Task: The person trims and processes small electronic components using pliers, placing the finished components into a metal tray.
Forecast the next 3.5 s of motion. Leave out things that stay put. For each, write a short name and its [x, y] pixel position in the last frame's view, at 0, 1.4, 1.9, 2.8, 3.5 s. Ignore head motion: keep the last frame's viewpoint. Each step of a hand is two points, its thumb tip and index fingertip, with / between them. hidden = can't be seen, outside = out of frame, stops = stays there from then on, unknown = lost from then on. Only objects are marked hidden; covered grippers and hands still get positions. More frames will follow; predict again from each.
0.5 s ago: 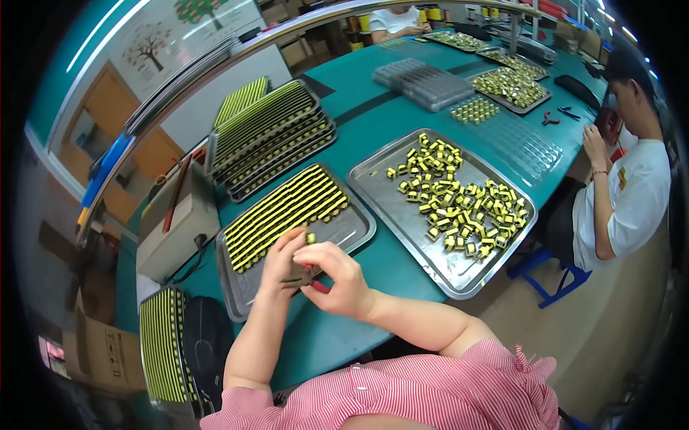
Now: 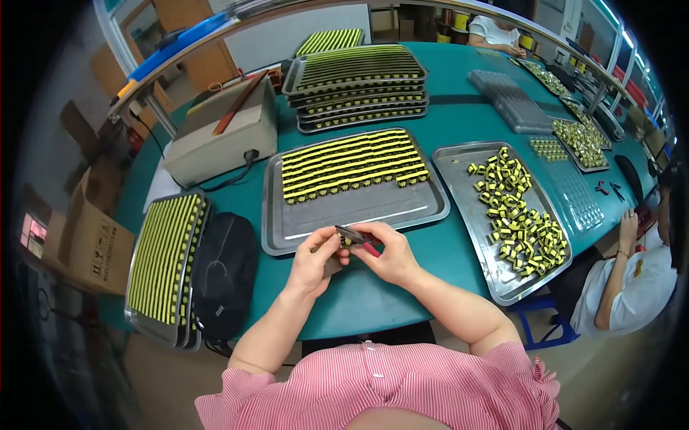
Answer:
red-handled pliers: [360, 241] [377, 229] [368, 238] hidden [370, 243]
small yellow and black component: [344, 240] [338, 236] [329, 232] [329, 236] [333, 241]
small dark brown flat tool: [332, 266] [318, 250] [314, 247] [313, 250] hidden
left hand: [334, 236]/[340, 230] [338, 243]/[335, 230] [333, 240]/[328, 225] [335, 243]/[325, 227] [340, 248]/[329, 234]
right hand: [355, 250]/[355, 225] [370, 238]/[377, 226] [371, 243]/[381, 231] unknown

